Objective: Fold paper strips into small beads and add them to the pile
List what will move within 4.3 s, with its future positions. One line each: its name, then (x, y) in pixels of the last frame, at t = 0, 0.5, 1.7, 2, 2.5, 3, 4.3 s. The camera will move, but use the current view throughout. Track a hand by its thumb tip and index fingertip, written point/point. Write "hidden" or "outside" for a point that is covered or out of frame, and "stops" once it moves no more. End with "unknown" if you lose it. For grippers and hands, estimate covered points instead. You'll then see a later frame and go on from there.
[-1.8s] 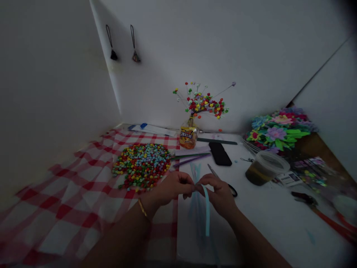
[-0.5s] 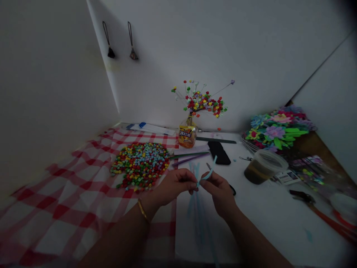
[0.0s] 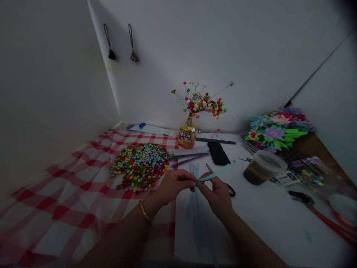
light blue paper strip: (204, 179) (204, 178) (201, 190) (202, 189) (198, 174) (200, 181) (200, 180)

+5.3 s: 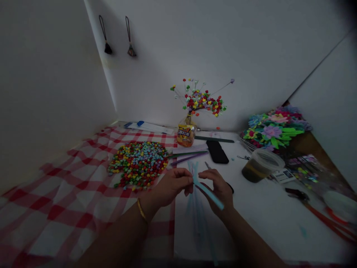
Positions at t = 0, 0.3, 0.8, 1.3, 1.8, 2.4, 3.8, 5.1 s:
light blue paper strip: (201, 186) (200, 185) (196, 177) (201, 178) (200, 181) (200, 180) (198, 180) (197, 183)
left hand: (195, 180)/(191, 182) (194, 178)/(192, 182) (197, 181)/(193, 179) (198, 185)/(196, 183) (196, 184)/(197, 183) (198, 185)/(195, 181) (197, 182)/(198, 185) (199, 190)/(197, 187)
right hand: (200, 182)/(196, 177) (198, 182)/(197, 182) (196, 180)/(198, 183) (200, 181)/(202, 182) (201, 178)/(201, 180) (198, 179)/(199, 182) (201, 180)/(199, 182) (199, 189)/(201, 189)

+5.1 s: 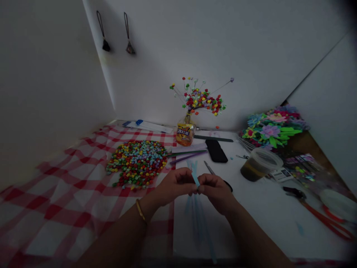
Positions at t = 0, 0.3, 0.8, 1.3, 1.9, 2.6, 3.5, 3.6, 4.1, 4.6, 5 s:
left hand: (198, 189)/(196, 185) (197, 191)/(195, 185) (195, 182)/(192, 175) (196, 183)/(195, 176) (192, 179)/(193, 175) (195, 184)/(194, 177) (195, 186)/(195, 179) (195, 187)/(195, 180) (194, 189)/(195, 182) (193, 191)/(197, 177) (194, 187)/(195, 177)
right hand: (198, 188)/(200, 188) (196, 188)/(197, 186) (199, 182)/(202, 174) (201, 181)/(210, 178) (200, 185)/(199, 182) (196, 183)/(198, 181) (196, 184)/(199, 181) (195, 185)/(199, 181) (197, 184)/(198, 175) (195, 184)/(193, 185) (200, 175)/(199, 175)

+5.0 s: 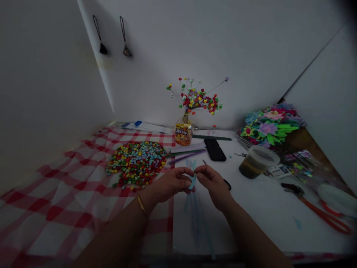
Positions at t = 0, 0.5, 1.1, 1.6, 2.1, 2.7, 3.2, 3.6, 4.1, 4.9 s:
light blue paper strip: (192, 183) (193, 183) (196, 178) (195, 178) (195, 176) (194, 174) (197, 177) (197, 181) (195, 178) (195, 179)
left hand: (192, 185)/(193, 176) (192, 182)/(191, 180) (193, 182)/(191, 178) (195, 180)/(193, 178) (195, 178)/(192, 176) (195, 179)/(194, 175) (196, 180)/(193, 177) (196, 180)/(195, 177) (195, 182)/(195, 176) (196, 183)/(195, 177)
right hand: (198, 173)/(197, 174) (194, 180)/(196, 183) (194, 178)/(197, 182) (195, 176)/(199, 179) (195, 176)/(198, 179) (195, 176)/(198, 179) (197, 178)/(197, 180) (200, 180)/(196, 179) (199, 177)/(198, 181) (199, 177)/(200, 182)

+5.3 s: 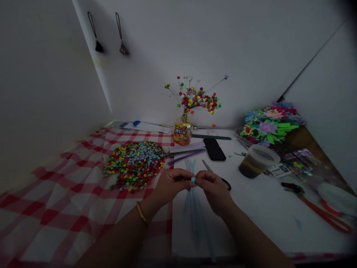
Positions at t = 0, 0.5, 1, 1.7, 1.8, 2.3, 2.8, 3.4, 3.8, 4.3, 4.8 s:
left hand: (196, 184)/(195, 178) (193, 179)/(190, 173) (193, 180)/(190, 171) (194, 180)/(192, 172) (194, 180)/(192, 172) (193, 180)/(193, 173) (193, 178)/(192, 173) (194, 179)/(191, 172) (194, 178)/(193, 171) stops
right hand: (196, 180)/(199, 183) (196, 181)/(197, 175) (197, 180)/(194, 175) (198, 179)/(194, 175) (197, 180)/(194, 175) (197, 179)/(193, 175) stops

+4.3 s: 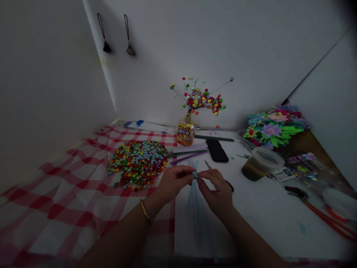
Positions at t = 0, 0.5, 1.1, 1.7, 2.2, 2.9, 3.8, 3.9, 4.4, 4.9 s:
left hand: (197, 177)/(197, 171) (197, 180)/(198, 173) (194, 180)/(196, 170) (191, 174)/(192, 172) (191, 179)/(190, 181) (194, 181)/(192, 179) (198, 179)/(195, 177) (198, 180)/(195, 179) (198, 178)/(197, 178) (198, 181)/(198, 175)

